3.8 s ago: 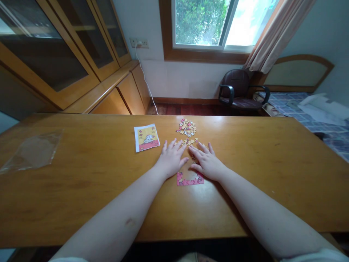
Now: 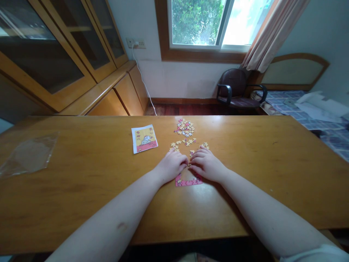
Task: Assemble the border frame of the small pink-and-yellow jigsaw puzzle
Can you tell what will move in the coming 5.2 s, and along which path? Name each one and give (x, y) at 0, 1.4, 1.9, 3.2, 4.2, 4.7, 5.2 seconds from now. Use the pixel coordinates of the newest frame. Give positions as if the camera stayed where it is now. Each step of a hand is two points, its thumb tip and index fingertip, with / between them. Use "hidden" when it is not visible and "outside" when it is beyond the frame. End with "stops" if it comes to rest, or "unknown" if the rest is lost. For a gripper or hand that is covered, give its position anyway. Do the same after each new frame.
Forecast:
right hand: (190, 167)/(190, 167) (197, 163)/(196, 162) stops

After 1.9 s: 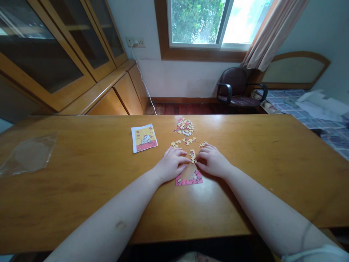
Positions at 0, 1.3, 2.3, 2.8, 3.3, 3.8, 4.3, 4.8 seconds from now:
left hand: (187, 166)/(191, 163) (187, 165)/(191, 164) (187, 166)/(191, 164) (187, 166)/(191, 164) (187, 166)/(191, 164) (187, 168)/(192, 161) (186, 164)/(190, 158) (168, 149)/(173, 149)
right hand: (197, 163)/(197, 162) (198, 162)/(197, 163) (199, 162)/(198, 164) (199, 162)/(197, 164) (198, 161)/(197, 164) (198, 159)/(199, 163) (202, 153)/(202, 157) (207, 149)/(204, 151)

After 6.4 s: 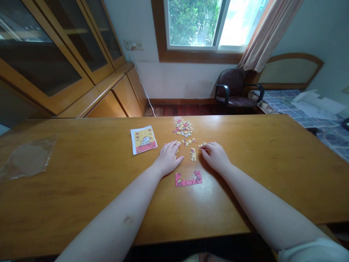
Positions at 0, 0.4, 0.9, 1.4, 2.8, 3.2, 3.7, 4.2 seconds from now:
yellow puzzle piece with pink marking: hidden hidden hidden (183, 142) (182, 145) (182, 147) (181, 149) (181, 153)
left hand: (183, 157)/(181, 144) (182, 157)/(182, 144) (180, 153)/(180, 150) (171, 145)/(171, 144) (182, 148)/(185, 146) (183, 148)/(181, 150) (184, 149)/(181, 153) (179, 154)/(182, 153)
right hand: (203, 150)/(200, 151) (205, 147)/(203, 147) (205, 147)/(203, 145) (209, 146)/(206, 145) (207, 147)/(205, 147) stops

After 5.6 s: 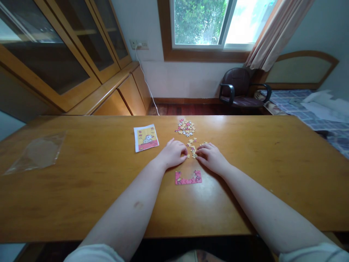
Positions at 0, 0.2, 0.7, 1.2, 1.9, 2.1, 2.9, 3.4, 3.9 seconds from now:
yellow puzzle piece with pink marking: (188, 156) (189, 156) (192, 159) (193, 161) stops
left hand: (186, 156)/(186, 156) (186, 157)/(187, 157) (190, 161)/(190, 160) (189, 153)/(193, 150) (187, 151)/(188, 145) (184, 148)/(186, 144) (181, 145)/(183, 143) (169, 139)/(173, 139) (170, 143)/(173, 141)
right hand: (196, 157)/(196, 155) (198, 156)/(197, 155) (199, 156)/(197, 158) (199, 158)/(197, 159) (195, 164)/(194, 163) (195, 164)/(194, 163) (202, 152)/(199, 154) (214, 142)/(211, 144) (211, 144)/(208, 147)

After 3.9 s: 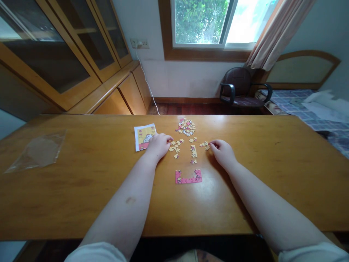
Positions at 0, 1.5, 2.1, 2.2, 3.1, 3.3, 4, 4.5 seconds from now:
left hand: (170, 142)/(173, 141) (187, 151)/(189, 148) (196, 165)/(198, 165) (196, 166)/(198, 166) (197, 165)/(199, 166) (197, 165)/(198, 166) (193, 161)/(193, 160) (193, 163)/(193, 162)
right hand: (211, 144)/(209, 146) (199, 164)/(209, 165) (201, 175)/(209, 171) stops

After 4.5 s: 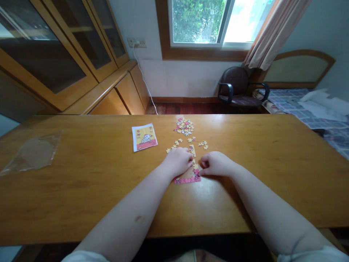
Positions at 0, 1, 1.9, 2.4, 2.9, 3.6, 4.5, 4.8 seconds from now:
left hand: (192, 163)/(192, 162) (191, 162)/(191, 162) (194, 160)/(195, 160) (194, 161)/(196, 160) (193, 162)/(195, 161) (203, 189)/(198, 169) (198, 187)/(197, 168) (199, 187)/(197, 168)
right hand: (200, 174)/(208, 170) (199, 174)/(199, 166) (200, 159)/(201, 160) (198, 161)/(199, 162) stops

